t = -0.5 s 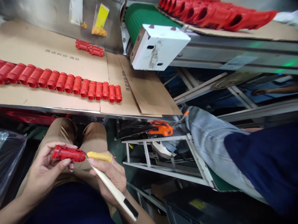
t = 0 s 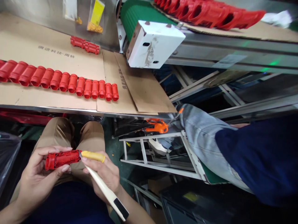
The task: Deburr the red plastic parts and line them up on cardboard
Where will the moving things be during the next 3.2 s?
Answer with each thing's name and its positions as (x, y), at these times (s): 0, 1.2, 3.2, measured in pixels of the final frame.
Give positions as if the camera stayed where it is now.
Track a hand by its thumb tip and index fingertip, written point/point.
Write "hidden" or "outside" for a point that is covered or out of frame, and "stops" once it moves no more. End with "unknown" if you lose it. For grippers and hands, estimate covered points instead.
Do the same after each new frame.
cream utility knife: (106, 190) (128, 162) (133, 141)
red plastic tube part: (63, 159) (66, 156) (129, 92)
red plastic tube part: (92, 50) (92, 50) (98, 129)
left hand: (65, 162)/(58, 154) (69, 156)/(64, 143) (84, 144)/(87, 135)
right hand: (87, 166)/(82, 160) (112, 145)/(111, 141) (109, 131)/(106, 134)

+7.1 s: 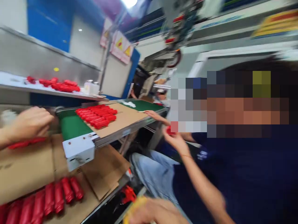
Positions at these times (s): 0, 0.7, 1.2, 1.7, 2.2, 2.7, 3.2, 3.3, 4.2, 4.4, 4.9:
red plastic tube part: (20, 145) (11, 146) outside outside outside outside outside outside outside outside hidden
right hand: (109, 188)/(109, 174) (164, 124)/(168, 131) outside outside outside outside unknown

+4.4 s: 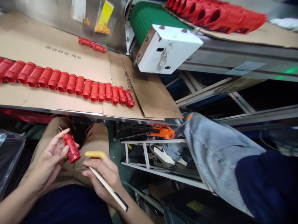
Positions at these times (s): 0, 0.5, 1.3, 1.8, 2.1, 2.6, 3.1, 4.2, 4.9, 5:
cream utility knife: (108, 188) (105, 194) (101, 197) (107, 190) (110, 186) (98, 189) (98, 195) (107, 179) (105, 185) (105, 185)
red plastic tube part: (72, 148) (70, 152) (70, 152) (68, 151) (68, 152) (69, 157) (70, 157) (73, 161) stops
left hand: (71, 144)/(69, 132) (70, 148)/(70, 137) (69, 149)/(71, 138) (68, 149)/(65, 137) (67, 152)/(64, 142) (73, 162)/(69, 159) (74, 162)/(69, 157) (73, 160)/(68, 151) stops
right hand: (81, 173)/(80, 166) (80, 181)/(75, 173) (79, 180)/(75, 172) (85, 177)/(82, 167) (86, 171)/(83, 163) (79, 171)/(75, 162) (83, 170)/(77, 162) (86, 166)/(82, 158) (83, 175)/(79, 162) (83, 175)/(78, 162)

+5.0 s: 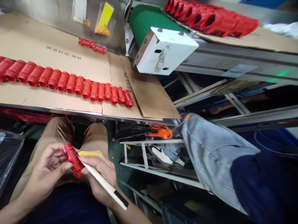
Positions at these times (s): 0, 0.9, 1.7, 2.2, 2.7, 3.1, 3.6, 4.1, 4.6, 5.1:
cream utility knife: (104, 182) (117, 156) (108, 188) (107, 189) (107, 189) (100, 198) (110, 168) (107, 181) (106, 178) (108, 171)
red plastic tube part: (73, 161) (73, 164) (63, 157) (63, 157) (62, 157) (64, 153) (65, 153) (63, 152) (63, 153) (67, 156)
left hand: (74, 160)/(68, 150) (71, 158)/(69, 145) (69, 155)/(66, 148) (70, 157)/(67, 150) (68, 157)/(65, 149) (68, 153)/(62, 141) (68, 153)/(61, 137) (65, 152)/(59, 136) (64, 155)/(57, 137) (68, 154)/(65, 139)
right hand: (83, 173)/(78, 160) (112, 155)/(103, 154) (84, 175)/(80, 164) (81, 177)/(79, 165) (83, 175)/(81, 168) (81, 176)/(78, 168) (87, 165)/(85, 158) (82, 170)/(81, 162) (83, 172)/(82, 163) (85, 163)/(84, 159)

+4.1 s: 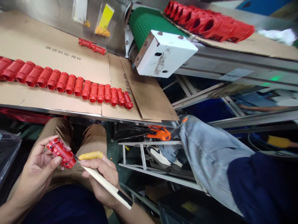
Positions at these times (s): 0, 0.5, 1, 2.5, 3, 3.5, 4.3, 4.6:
cream utility knife: (106, 184) (105, 181) (107, 174) (98, 200) (98, 199) (80, 220) (106, 184) (105, 185)
red plastic tube part: (61, 154) (61, 155) (66, 158) (68, 168) (68, 168) (70, 167) (76, 164) (77, 166)
left hand: (63, 154)/(57, 137) (63, 157)/(55, 139) (67, 156)/(64, 140) (75, 156)/(83, 153) (76, 156)/(84, 154) (76, 156)/(83, 152) (72, 160)/(69, 156) (72, 162)/(69, 159)
right hand: (81, 173)/(79, 165) (82, 175)/(80, 165) (84, 166)/(83, 161) (70, 192)/(64, 177) (69, 192)/(63, 184) (64, 213)/(58, 208) (88, 171)/(83, 160) (87, 169)/(82, 160)

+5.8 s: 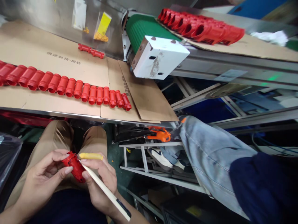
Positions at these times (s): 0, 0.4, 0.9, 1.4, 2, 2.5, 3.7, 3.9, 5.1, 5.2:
cream utility knife: (106, 190) (86, 193) (118, 172) (105, 192) (104, 192) (123, 175) (113, 186) (110, 185) (113, 185) (112, 187)
red plastic tube part: (74, 167) (69, 158) (73, 166) (76, 168) (77, 169) (64, 168) (62, 158) (62, 159) (63, 163) (63, 163)
left hand: (72, 165)/(67, 161) (73, 165)/(67, 159) (67, 156)/(67, 152) (68, 162)/(69, 156) (72, 163)/(71, 156) (68, 152)/(79, 147) (70, 152)/(61, 148) (70, 154)/(61, 151) (71, 159)/(62, 156) (71, 158)/(62, 156)
right hand: (83, 175)/(80, 164) (79, 172)/(74, 160) (104, 177)/(98, 166) (87, 174)/(83, 162) (83, 177)/(80, 165) (104, 158)/(101, 154) (86, 172)/(84, 167) (84, 174)/(81, 169) (87, 177)/(84, 170) (86, 177)/(85, 171)

